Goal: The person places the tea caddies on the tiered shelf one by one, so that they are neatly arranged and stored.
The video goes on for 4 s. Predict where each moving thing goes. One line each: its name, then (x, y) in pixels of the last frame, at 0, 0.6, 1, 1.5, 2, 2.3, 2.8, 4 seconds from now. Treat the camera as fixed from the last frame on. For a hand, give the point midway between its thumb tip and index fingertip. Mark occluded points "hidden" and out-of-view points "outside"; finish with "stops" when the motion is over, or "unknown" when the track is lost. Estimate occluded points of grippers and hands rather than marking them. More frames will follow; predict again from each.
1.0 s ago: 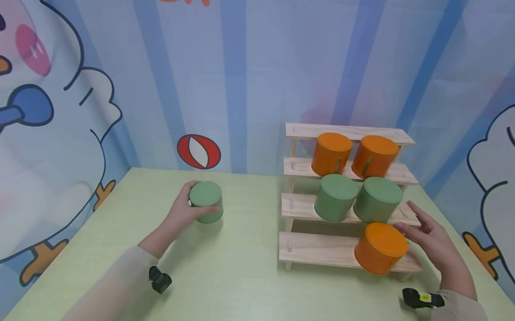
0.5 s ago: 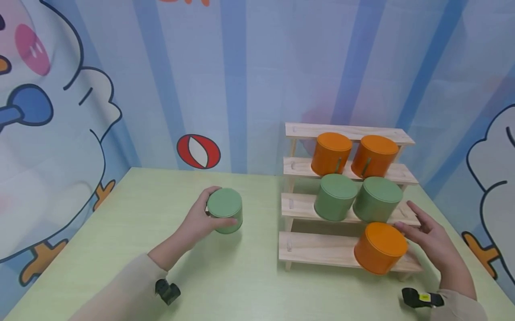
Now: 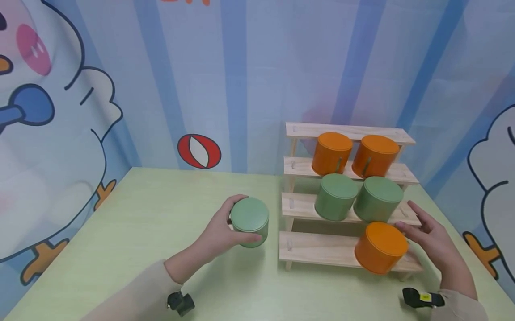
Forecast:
green round tea caddy: (250, 221) (290, 231) (312, 232) (329, 235) (339, 239) (342, 240) (341, 240) hidden
left hand: (255, 212) (290, 220) (312, 223) (327, 227) (336, 231) stops

